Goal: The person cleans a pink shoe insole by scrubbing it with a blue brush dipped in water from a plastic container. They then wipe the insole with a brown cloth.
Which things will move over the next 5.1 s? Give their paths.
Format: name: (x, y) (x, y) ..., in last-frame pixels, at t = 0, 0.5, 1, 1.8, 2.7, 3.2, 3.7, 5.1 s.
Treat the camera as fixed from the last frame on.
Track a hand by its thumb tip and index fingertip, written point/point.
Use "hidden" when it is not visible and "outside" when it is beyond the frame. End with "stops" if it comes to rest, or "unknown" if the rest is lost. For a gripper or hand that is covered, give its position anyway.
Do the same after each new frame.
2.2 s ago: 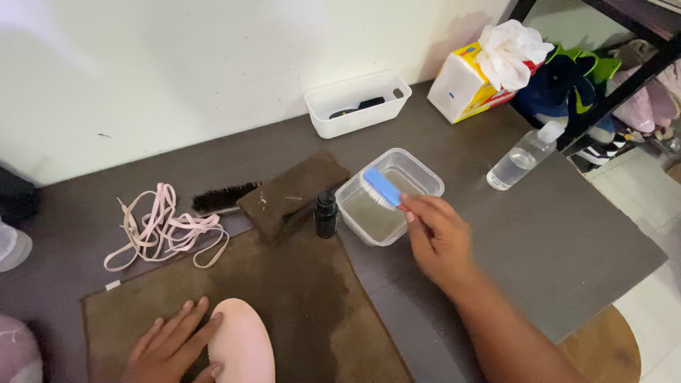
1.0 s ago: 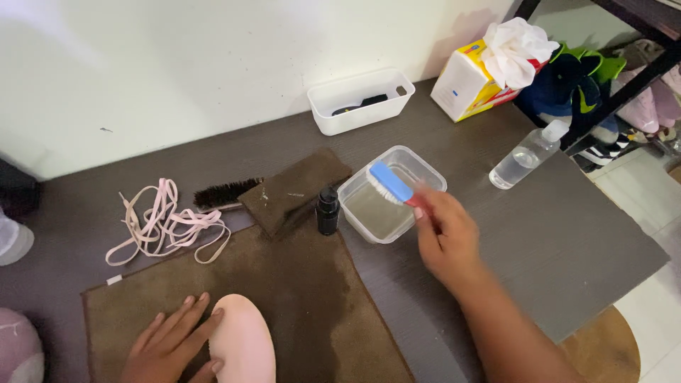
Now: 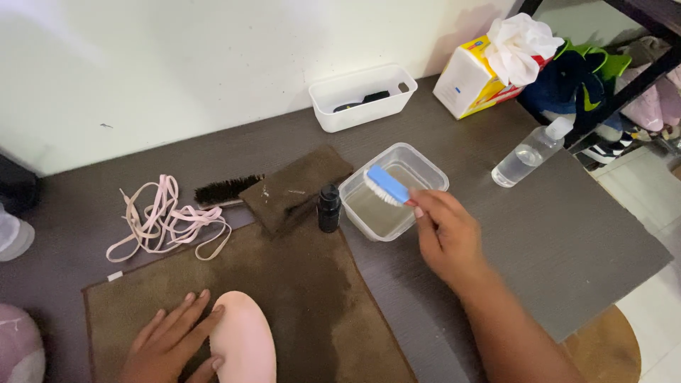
blue scrub brush with red handle: (394, 188) (418, 173) (427, 173) (423, 174) (424, 173) (394, 186) (362, 288) (244, 348)
left hand: (219, 361)/(219, 308) (220, 359)/(220, 307) (220, 358)/(220, 307) (218, 359)/(220, 308) (219, 361)/(221, 310) (221, 363)/(222, 310) (200, 354)/(208, 314) outside/(205, 315)
right hand: (420, 208)/(410, 194) (440, 204)/(435, 187) (450, 203)/(445, 186) (447, 205)/(441, 188) (443, 206)/(435, 186) (427, 211)/(411, 196) (389, 285)/(378, 269) (226, 313)/(233, 319)

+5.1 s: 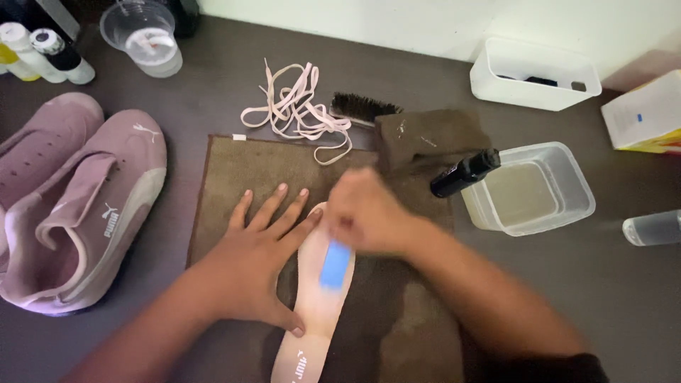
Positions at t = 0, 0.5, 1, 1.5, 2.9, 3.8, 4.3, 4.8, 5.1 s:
blue scrub brush with red handle: (337, 259) (336, 277) (347, 266) (347, 264) (349, 284) (350, 249) (343, 295) (337, 268) (326, 298)
left hand: (299, 341)/(319, 212) (297, 340)/(316, 215) (295, 340)/(323, 212) (297, 337)/(325, 215) (297, 339)/(323, 217) (297, 337)/(321, 217) (296, 338)/(321, 215) (297, 338)/(322, 214) (294, 341)/(312, 226)
right hand: (332, 220)/(338, 229) (325, 237)/(333, 246) (343, 224)/(354, 231) (346, 225)/(359, 229) (335, 240)/(347, 250) (344, 210)/(357, 214) (320, 252)/(338, 261) (324, 228)/(336, 235) (302, 264)/(321, 265)

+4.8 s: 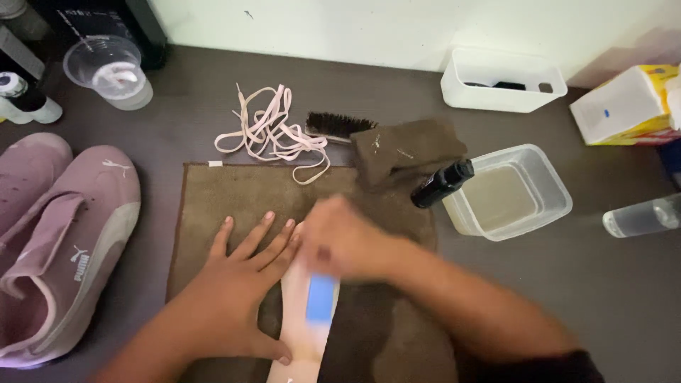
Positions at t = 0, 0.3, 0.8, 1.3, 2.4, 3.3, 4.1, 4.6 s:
blue scrub brush with red handle: (320, 292) (311, 324) (315, 265) (303, 336) (296, 318) (303, 269) (287, 318) (307, 246)
left hand: (288, 365)/(300, 238) (284, 370)/(293, 249) (288, 366)/(300, 235) (277, 367)/(296, 241) outside/(288, 236) (276, 381)/(297, 234) outside/(277, 228) (282, 377)/(279, 229)
right hand: (304, 251)/(316, 258) (284, 290)/(304, 290) (306, 226)/(327, 229) (272, 299)/(292, 289) (275, 281)/(296, 279) (294, 232)/(317, 240) (275, 278)/(290, 273) (309, 210)/(325, 216)

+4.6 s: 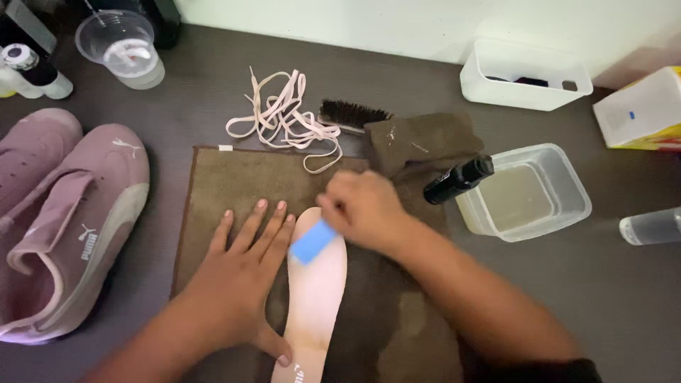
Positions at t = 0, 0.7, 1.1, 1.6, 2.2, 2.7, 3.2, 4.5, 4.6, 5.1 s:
blue scrub brush with red handle: (317, 238) (317, 240) (321, 243) (302, 297) (311, 235) (322, 214) (337, 206) (317, 262) (321, 224) (317, 225)
left hand: (285, 367)/(290, 220) (285, 369)/(297, 223) (287, 365)/(298, 221) (286, 370)/(288, 214) (288, 366)/(286, 212) (307, 343)/(276, 204) (336, 343)/(301, 259) (315, 289)/(310, 291) (309, 285)/(311, 285) (315, 293)/(317, 289)
right hand: (321, 202)/(336, 209) (320, 203)/(335, 209) (326, 205)/(342, 210) (301, 253)/(321, 257) (321, 199)/(337, 209) (340, 175)/(357, 194) (347, 176)/(361, 189) (296, 232)/(307, 227) (312, 188)/(318, 192) (316, 189)/(320, 193)

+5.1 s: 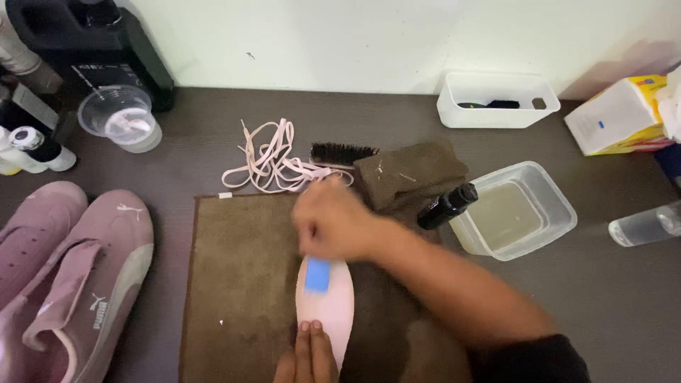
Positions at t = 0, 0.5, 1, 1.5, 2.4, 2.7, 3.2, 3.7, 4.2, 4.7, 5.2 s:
blue scrub brush with red handle: (317, 268) (318, 277) (316, 257) (307, 313) (314, 252) (317, 249) (321, 305) (327, 265) (328, 271) (329, 296) (334, 262)
left hand: (322, 337)/(323, 331) (322, 342)/(321, 337) (324, 351)/(322, 342) (323, 353)/(325, 351) (323, 359)/(326, 351) (322, 353)/(323, 351) (322, 359)/(324, 352) (323, 356)/(323, 353) (322, 362)/(321, 352) stops
right hand: (312, 232)/(317, 237) (308, 244)/(317, 250) (310, 220)/(318, 225) (285, 277)/(301, 277) (311, 220)/(320, 219) (312, 216)/(324, 216) (307, 266)/(316, 270) (318, 230)/(325, 233) (319, 233)/(324, 233) (313, 257)/(324, 260) (323, 232)/(330, 224)

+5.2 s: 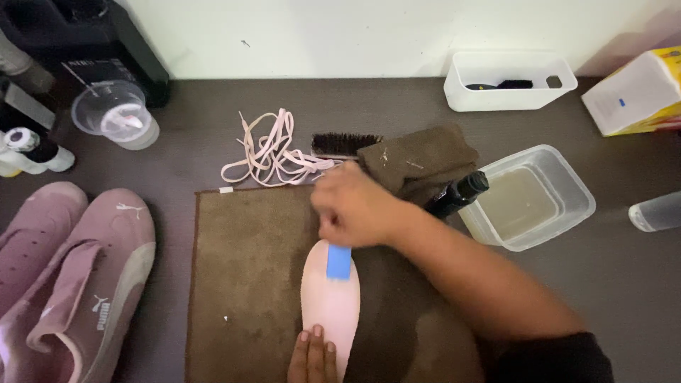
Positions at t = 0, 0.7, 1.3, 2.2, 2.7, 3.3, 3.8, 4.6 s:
blue scrub brush with red handle: (338, 256) (344, 258) (347, 261) (358, 307) (359, 278) (363, 324) (355, 266) (361, 299)
right hand: (326, 225)/(332, 217) (335, 223)/(340, 219) (334, 227)/(340, 223) (331, 274)/(336, 267) (344, 240)/(349, 238) (336, 285)/(337, 282) (346, 229)/(353, 227) (339, 260)/(343, 255)

